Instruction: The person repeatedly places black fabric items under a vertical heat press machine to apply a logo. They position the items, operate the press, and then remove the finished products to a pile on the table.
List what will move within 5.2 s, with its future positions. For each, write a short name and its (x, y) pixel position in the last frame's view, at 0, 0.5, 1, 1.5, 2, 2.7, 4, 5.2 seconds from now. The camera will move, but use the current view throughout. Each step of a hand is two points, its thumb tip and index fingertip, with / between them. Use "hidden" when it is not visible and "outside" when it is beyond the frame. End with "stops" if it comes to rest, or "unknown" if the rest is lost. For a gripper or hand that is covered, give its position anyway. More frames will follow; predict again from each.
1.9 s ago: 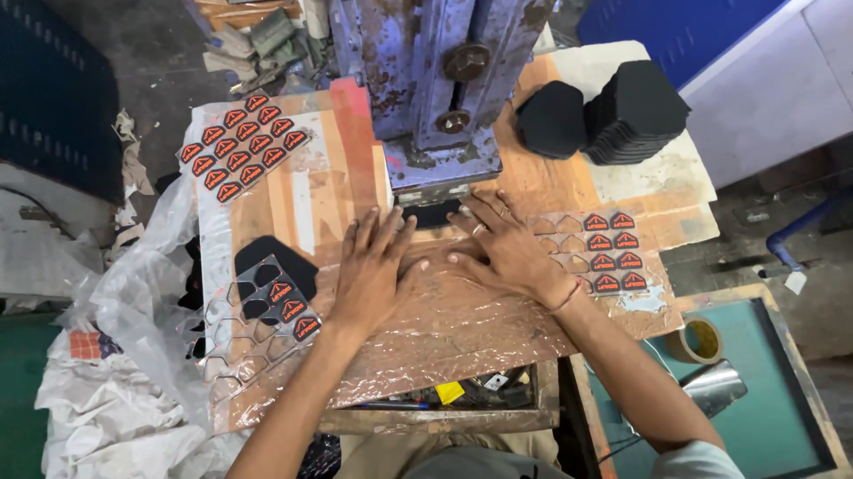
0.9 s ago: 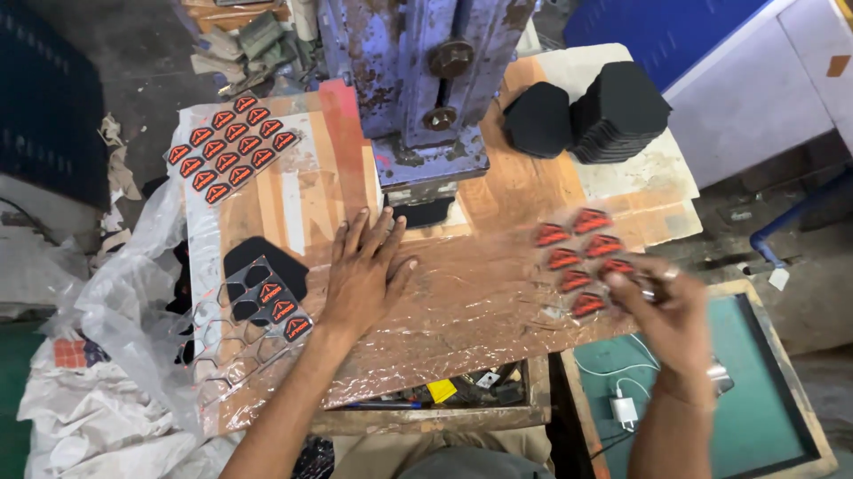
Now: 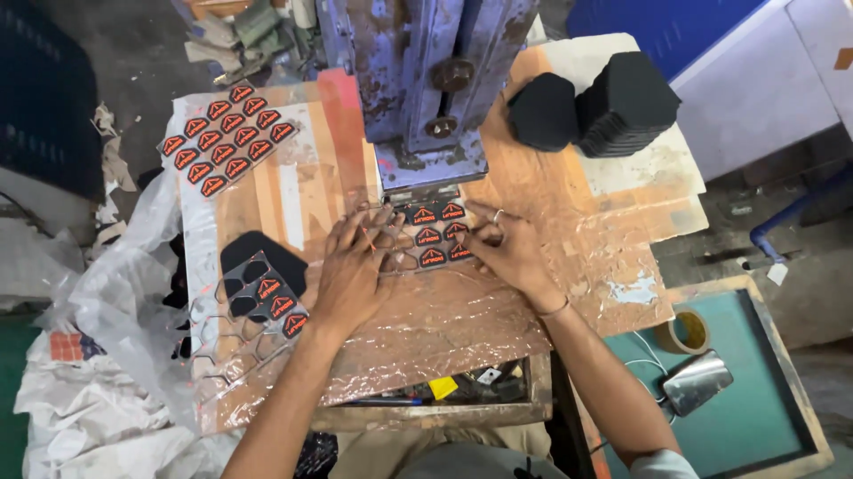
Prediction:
clear sheet with many orange logos: (416, 236) (418, 237) (413, 233) (413, 233) (413, 233) (413, 233) (285, 334) (261, 330)
clear sheet with few orange logos: (247, 330) (247, 330) (186, 365) (366, 329) (430, 403) (538, 263) (582, 257) (629, 268)
black fabric patch: (261, 270) (261, 270) (184, 330) (375, 271) (395, 290) hidden hidden hidden
black fabric patch: (421, 212) (421, 212) (421, 212) (421, 212) (421, 212) (421, 212) (251, 270) (256, 271)
black fabric patch: hidden hidden hidden hidden hidden hidden (431, 229) (422, 210)
left hand: (397, 257)/(398, 214) (396, 261)/(399, 216) (210, 346)/(176, 329) (366, 243)/(384, 251) (395, 273)/(393, 244) (320, 228)/(267, 180) (356, 259)/(309, 201) (410, 258)/(397, 214)
right hand: (461, 241)/(467, 204) (461, 241)/(466, 204) (501, 310)/(498, 290) (399, 291)/(399, 265) (474, 374)/(471, 370) (592, 235)/(596, 221) (441, 315)/(450, 251) (686, 282)/(688, 276)

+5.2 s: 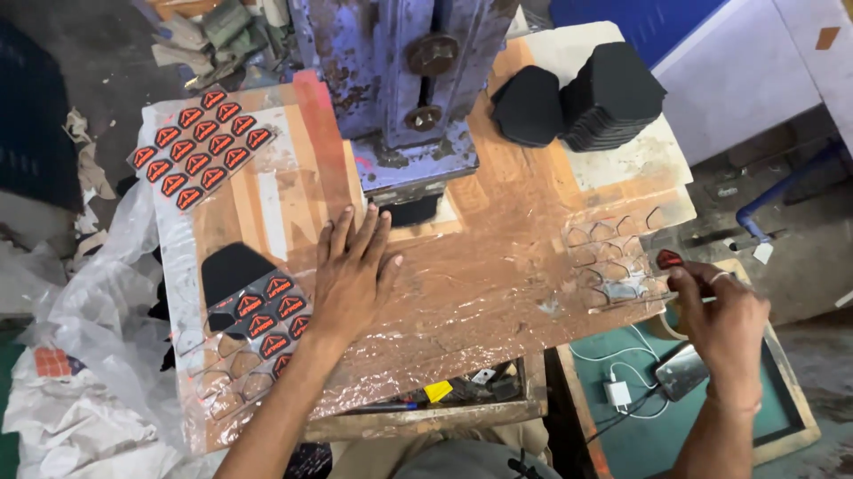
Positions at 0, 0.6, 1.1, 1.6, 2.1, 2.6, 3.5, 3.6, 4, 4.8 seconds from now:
clear sheet with many orange logos: (247, 341) (247, 341) (247, 341) (247, 341) (247, 341) (309, 385) (508, 268) (515, 258) (531, 259) (559, 253)
clear sheet with few orange logos: (620, 261) (385, 221) (363, 203) (354, 203) (350, 199) (350, 199) (350, 199) (350, 199) (350, 199) (251, 299)
black fabric patch: (240, 279) (240, 279) (240, 279) (240, 279) (240, 279) (276, 344) (282, 301) (147, 323) hidden hidden
black fabric patch: (412, 210) (412, 210) (412, 210) (412, 210) (412, 210) (412, 210) (412, 210) (412, 210) (412, 210) (275, 260)
left hand: (399, 260)/(383, 215) (393, 259)/(379, 216) (390, 254)/(381, 218) (390, 255)/(381, 216) (372, 270)/(356, 231) (299, 357)/(265, 331) (282, 300)/(245, 263) (149, 321)/(99, 298) (379, 261)/(349, 222) (280, 317)/(287, 289)
right hand: (677, 271)/(679, 266) (435, 227)/(428, 200) (425, 221)/(427, 207) (422, 220)/(421, 205) (442, 248)/(437, 238) (422, 359)/(412, 296) (574, 232)/(568, 225) (572, 235)/(575, 213) (581, 225)/(586, 209) (555, 156)/(556, 145)

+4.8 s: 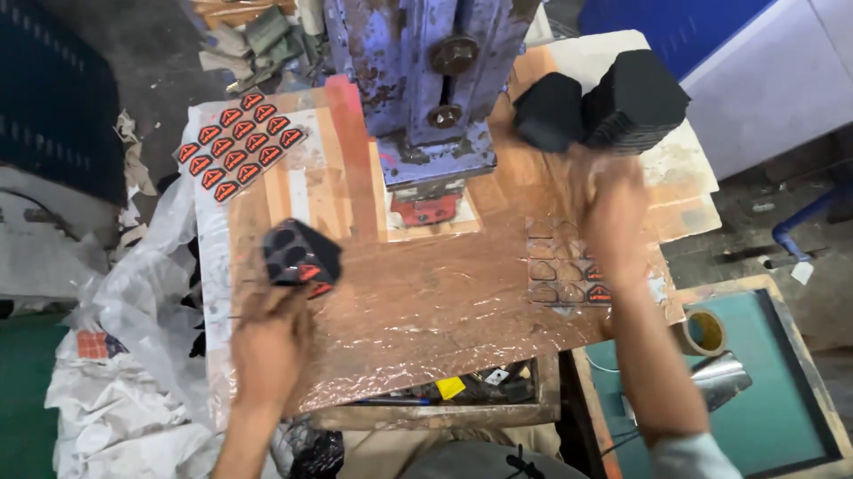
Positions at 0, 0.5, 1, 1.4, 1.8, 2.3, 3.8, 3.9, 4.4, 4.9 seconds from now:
clear sheet with many orange logos: (570, 262) (570, 262) (570, 262) (570, 262) (585, 291) (417, 220) (437, 206) stops
clear sheet with few orange logos: (277, 293) (249, 298) (249, 298) (249, 298) (249, 298) (249, 298) (293, 292) (329, 308) (374, 328) (590, 253)
black fabric patch: (301, 257) (272, 262) (272, 262) (272, 262) (272, 262) (272, 262) (304, 264) (343, 284) (385, 300) (373, 290)
left hand: (303, 312)/(310, 285) (418, 249)/(401, 204) (414, 255)/(407, 216) (416, 259)/(406, 219) (419, 264)/(409, 224) (415, 262)/(404, 220) (305, 261)/(281, 228) (347, 276)/(324, 242) (396, 263)/(391, 267) (425, 313)/(424, 289)
right hand: (576, 169)/(577, 158) (439, 266)/(444, 207) (443, 265)/(450, 208) (569, 283)/(618, 246) (638, 304)/(637, 286) (470, 231)/(470, 191) (516, 271)/(515, 250) (493, 276)/(493, 254) (418, 284)/(417, 273) (597, 232)/(592, 230)

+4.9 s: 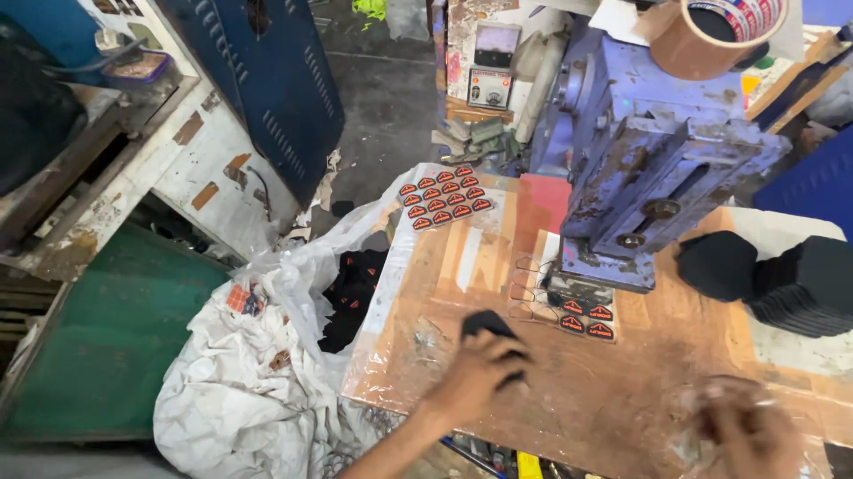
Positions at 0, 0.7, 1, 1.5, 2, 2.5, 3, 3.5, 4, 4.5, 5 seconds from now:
clear sheet with many orange logos: (562, 302) (562, 302) (564, 302) (521, 292) (429, 345) (420, 322) (421, 308) stops
clear sheet with few orange logos: (706, 406) (671, 388) (678, 383) (690, 392) (699, 391) (699, 391) (699, 391) (699, 391) (699, 391) (708, 404) (494, 292)
black fabric patch: (568, 301) (568, 301) (565, 290) (525, 263) (436, 307) (423, 288) (434, 283) stops
black fabric patch: hidden hidden hidden hidden (706, 274) (616, 337) (583, 303) stops
left hand: (520, 389)/(527, 367) (553, 301)/(526, 240) (575, 303)/(552, 233) (531, 302)/(526, 260) (428, 338)/(426, 327) (416, 315)/(409, 311) (536, 325)/(538, 289) (534, 340)/(536, 303) (533, 338)/(534, 302) (533, 342)/(532, 304) (531, 341)/(532, 313)
right hand: (714, 394)/(708, 391) (737, 389)/(736, 390) (749, 392)/(743, 387) (752, 402)/(766, 395) (674, 301)/(682, 282) (594, 395)/(604, 381) (549, 359)/(563, 311) (560, 351)/(576, 317) (602, 391)/(621, 378) (710, 452)/(700, 435) (541, 322)/(533, 316)

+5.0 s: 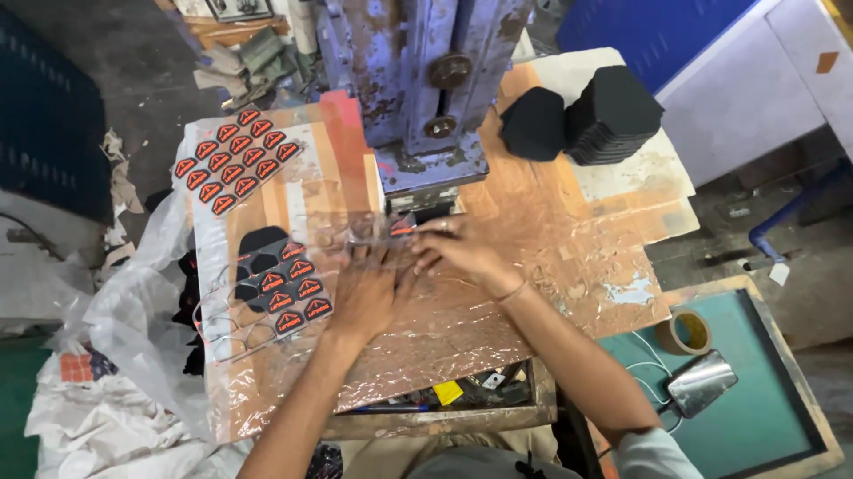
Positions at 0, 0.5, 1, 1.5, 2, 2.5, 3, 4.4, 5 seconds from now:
clear sheet with many orange logos: (265, 301) (265, 301) (265, 301) (265, 301) (265, 301) (265, 301) (265, 301) (263, 308) (419, 331)
clear sheet with few orange logos: (363, 232) (308, 273) (347, 280) (362, 231) (373, 210) (360, 209) stops
black fabric patch: (268, 263) (268, 263) (268, 263) (268, 263) (268, 263) (268, 263) (268, 263) (259, 272) (413, 289)
left hand: (414, 269)/(406, 239) (419, 277)/(408, 229) (425, 285)/(423, 238) (421, 274)/(406, 241) (424, 274)/(410, 230) (422, 278)/(406, 231) (423, 273)/(402, 223) (273, 288)/(207, 251) (387, 287)/(352, 245)
right hand: (422, 239)/(414, 236) (363, 273)/(342, 252) (386, 290)/(378, 278) (414, 243)/(416, 235) (436, 218)/(448, 223) (462, 250)/(465, 225) (443, 263)/(445, 222) (492, 328)/(490, 295) (455, 289)/(447, 279)

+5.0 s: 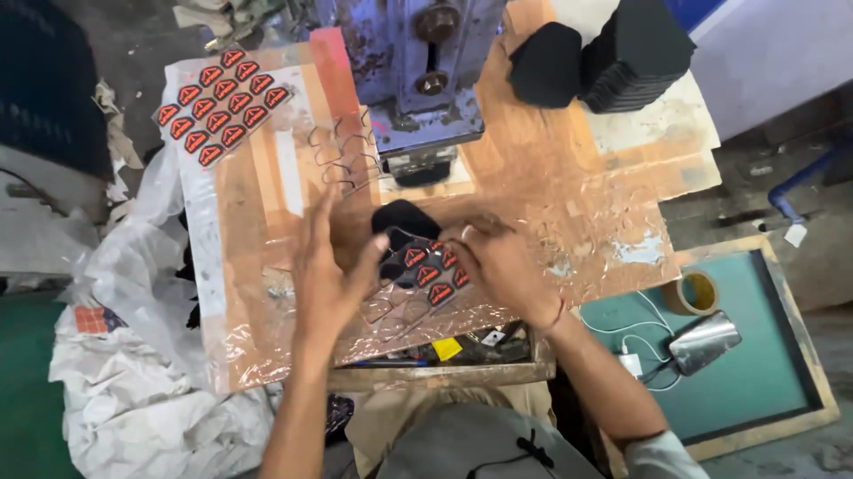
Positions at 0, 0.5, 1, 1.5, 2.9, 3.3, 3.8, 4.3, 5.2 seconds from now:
clear sheet with many orange logos: (413, 282) (412, 391) (551, 220) (602, 221) (603, 224) (603, 224) (603, 224) (603, 224) (427, 208)
clear sheet with few orange logos: (352, 154) (352, 154) (352, 154) (354, 137) (231, 251) stops
black fabric patch: (405, 237) (411, 241) (180, 243) hidden hidden hidden hidden hidden hidden
black fabric patch: (421, 173) (421, 173) (421, 173) (437, 162) (261, 231) stops
left hand: (380, 235)/(345, 188) (419, 223)/(410, 234) (249, 240)/(235, 216) (410, 189)/(427, 157) (404, 187)/(391, 165) (400, 186)/(398, 165) (415, 209)/(406, 176) (412, 209)/(404, 176) (416, 224)/(406, 180)
right hand: (453, 241)/(446, 231) (465, 396)/(476, 389) (598, 208)/(602, 191) (656, 200)/(672, 183) (447, 222)/(452, 163) (446, 224)/(452, 170) (450, 223)/(454, 178) (532, 235)/(521, 207) (466, 228)/(469, 188)

